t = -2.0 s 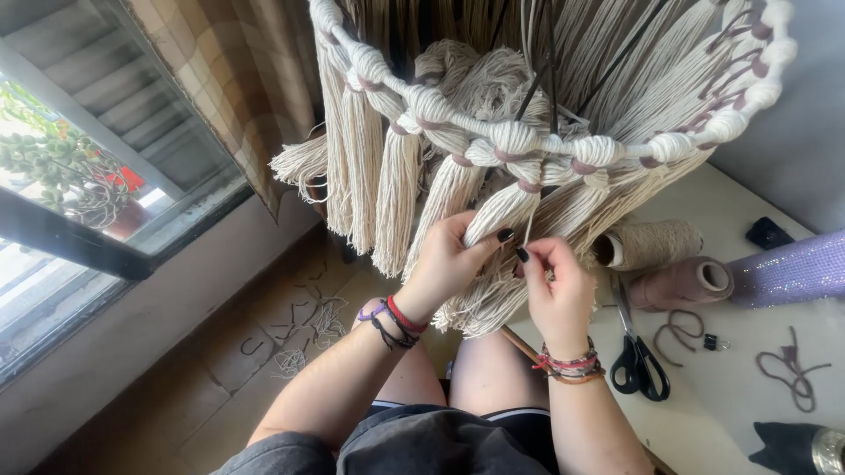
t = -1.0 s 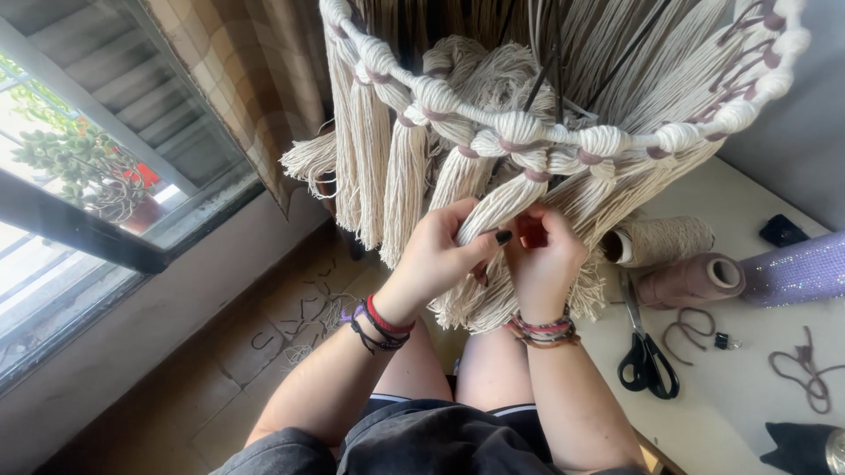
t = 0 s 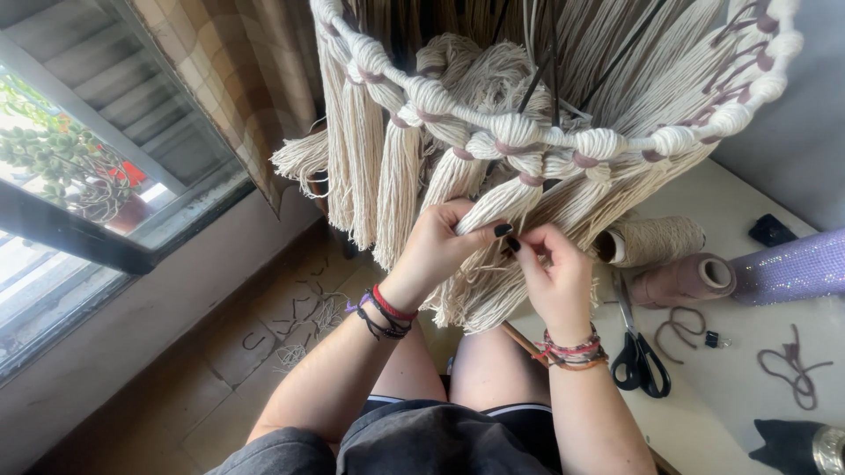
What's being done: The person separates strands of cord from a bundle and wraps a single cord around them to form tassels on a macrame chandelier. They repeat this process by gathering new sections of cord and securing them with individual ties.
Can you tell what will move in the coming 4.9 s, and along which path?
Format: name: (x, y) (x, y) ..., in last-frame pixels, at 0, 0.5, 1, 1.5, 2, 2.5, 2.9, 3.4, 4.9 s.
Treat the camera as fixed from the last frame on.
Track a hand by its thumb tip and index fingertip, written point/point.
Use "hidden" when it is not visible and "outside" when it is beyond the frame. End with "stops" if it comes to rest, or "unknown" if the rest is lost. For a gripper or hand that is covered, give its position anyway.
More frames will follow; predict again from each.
left hand: (512, 228)/(502, 224) (511, 250)/(502, 242) (498, 248)/(487, 242) (509, 263)/(501, 262) (501, 230)/(494, 230) (521, 238)/(513, 232) (526, 240)/(515, 239) (514, 241)/(503, 239) (484, 256)/(482, 256)
right hand: (517, 239)/(516, 246) (514, 228)/(514, 226) (515, 227)/(516, 231) (472, 302)/(471, 303) (525, 224)/(530, 218) (528, 235)/(526, 240) (536, 249)/(532, 257) (543, 240)/(531, 247) (515, 242)/(517, 252)

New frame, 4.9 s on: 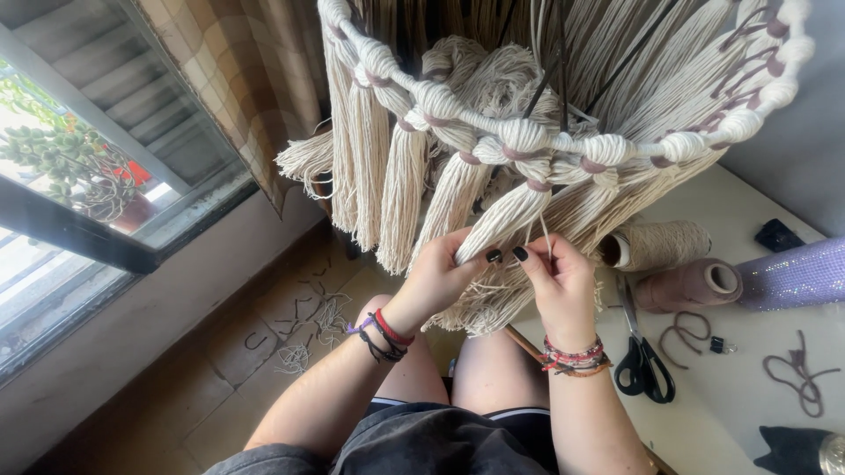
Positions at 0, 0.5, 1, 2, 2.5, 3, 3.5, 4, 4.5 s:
left hand: (489, 259)/(487, 259) (521, 276)/(517, 241) (507, 240)/(498, 247) (540, 243)/(529, 234) (542, 244)/(528, 243) (524, 250)/(513, 246) (517, 242)/(508, 235) stops
right hand: (520, 245)/(522, 255) (484, 313)/(487, 316) (554, 281)/(556, 261) (539, 253)/(541, 253) (535, 259)/(533, 259) (541, 226)/(543, 230) (537, 225)/(537, 229) (535, 222)/(536, 228) (554, 227)/(547, 231)

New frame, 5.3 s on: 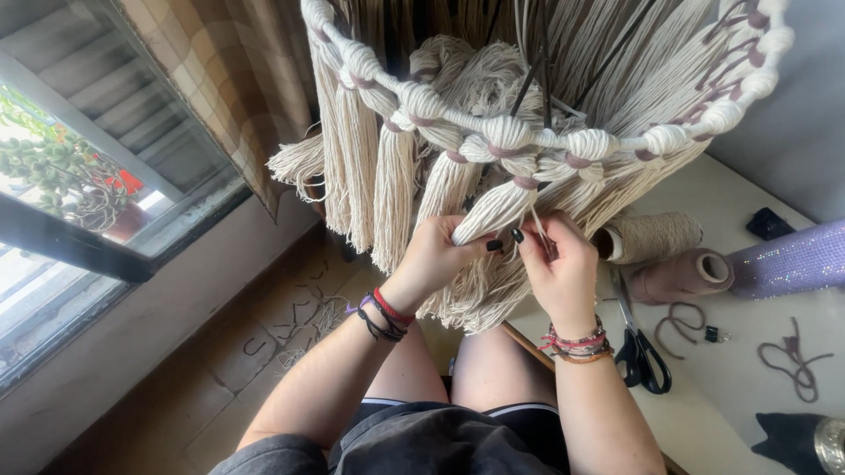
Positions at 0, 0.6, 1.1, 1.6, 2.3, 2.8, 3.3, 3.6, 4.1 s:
left hand: (494, 251)/(492, 243) (477, 257)/(490, 245) (502, 258)/(499, 246) (500, 233)/(497, 220) (513, 233)/(504, 237) (491, 228)/(486, 229) (501, 235)/(495, 231) (490, 233)/(489, 226) (508, 251)/(511, 228)
right hand: (519, 227)/(527, 233) (518, 330)/(499, 311) (530, 259)/(539, 248) (514, 217)/(516, 224) (523, 236)/(500, 248) (518, 233)/(501, 250) (512, 241)/(511, 246) (525, 235)/(523, 244) (496, 272)/(492, 279)

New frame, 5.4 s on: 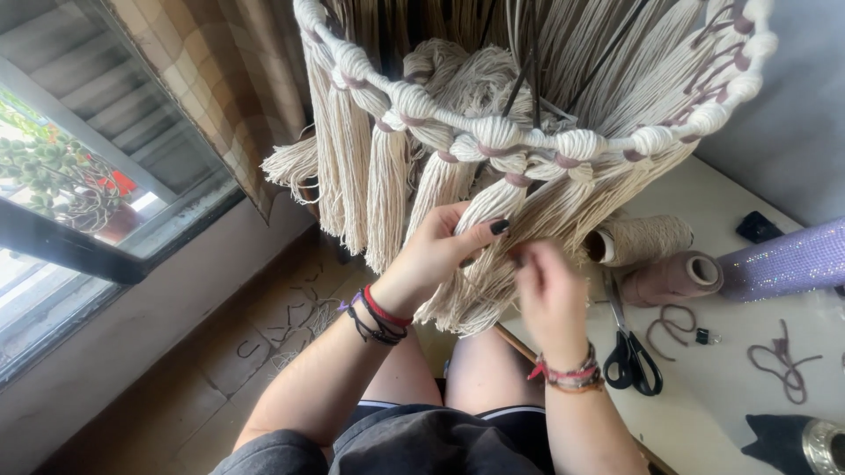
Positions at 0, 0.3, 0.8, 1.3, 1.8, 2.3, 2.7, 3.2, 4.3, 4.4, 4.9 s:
left hand: (505, 225)/(493, 239) (497, 224)/(497, 229) (505, 225)/(500, 217) (513, 228)/(504, 237) (527, 237)/(518, 237) (493, 240)/(489, 240) (489, 233)/(485, 229) (497, 246)/(497, 241) (516, 238)/(508, 239) (509, 238)/(501, 236) (492, 240)/(487, 239)
right hand: (526, 255)/(516, 256) (517, 210)/(515, 211) (527, 219)/(522, 226) (531, 222)/(532, 219) (526, 254)/(520, 258) (554, 240)/(550, 245) (513, 240)/(508, 247) (511, 236)/(520, 230) (517, 244)/(521, 241) stops

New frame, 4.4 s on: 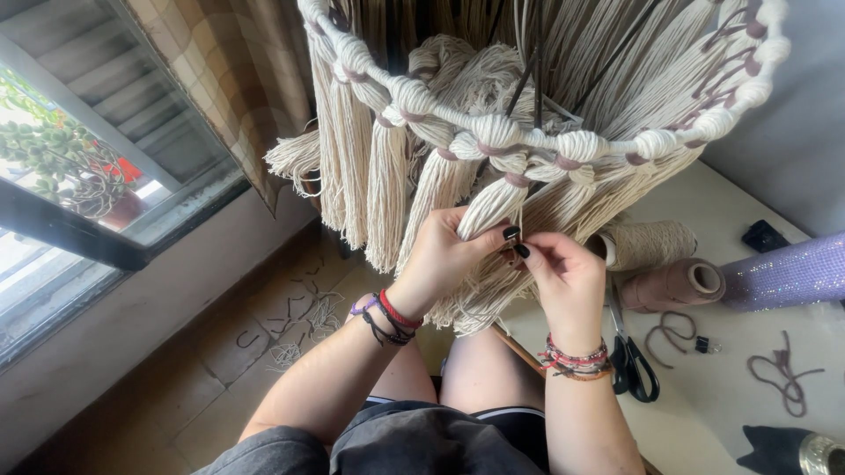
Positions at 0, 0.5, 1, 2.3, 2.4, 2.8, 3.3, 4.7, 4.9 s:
cream cord tassel: (490, 207) (486, 208) (490, 211) (484, 218) (485, 218) (509, 240) (553, 219) (528, 215) (532, 217)
left hand: (511, 236)/(503, 234) (493, 237)/(489, 237) (502, 242)/(503, 235) (479, 250)/(487, 239) (473, 246)/(481, 244) (498, 320)/(502, 279) (425, 351)/(434, 314) (468, 204)/(474, 199) (480, 202)/(485, 191)
right hand: (524, 242)/(522, 246) (522, 238)/(519, 241) (517, 227)/(520, 234) (532, 347)/(530, 345) (556, 340)/(550, 340) (559, 315)/(522, 279) (558, 238)/(537, 251) (514, 220)/(501, 235) (518, 222)/(505, 238)

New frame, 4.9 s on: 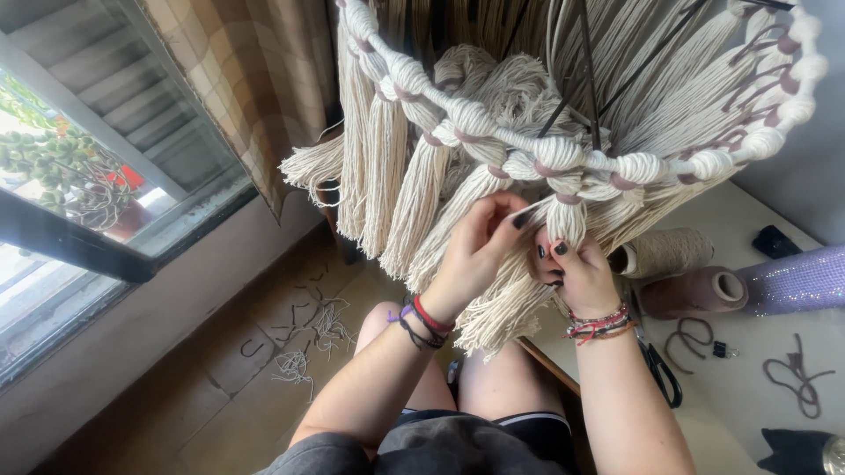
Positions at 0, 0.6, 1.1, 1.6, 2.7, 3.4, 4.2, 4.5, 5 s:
cream cord tassel: (566, 231) (567, 233) (576, 237) (576, 237) (578, 243) (571, 251) (570, 252) (574, 251) (577, 247)
left hand: (521, 219)/(526, 207) (519, 231)/(515, 229) (533, 241)/(527, 228) (522, 244)/(517, 240) (512, 238)/(520, 231) (506, 237)/(514, 227) (520, 233)/(521, 226) (515, 241)/(514, 253) (509, 243)/(515, 234)
right hand: (553, 237)/(538, 252) (555, 238)/(540, 253) (573, 248)/(553, 267) (570, 246)/(551, 266) (573, 255)/(560, 276) (567, 263)/(552, 285) (565, 265)/(550, 285) (573, 265)/(558, 288) (578, 261)/(564, 284)

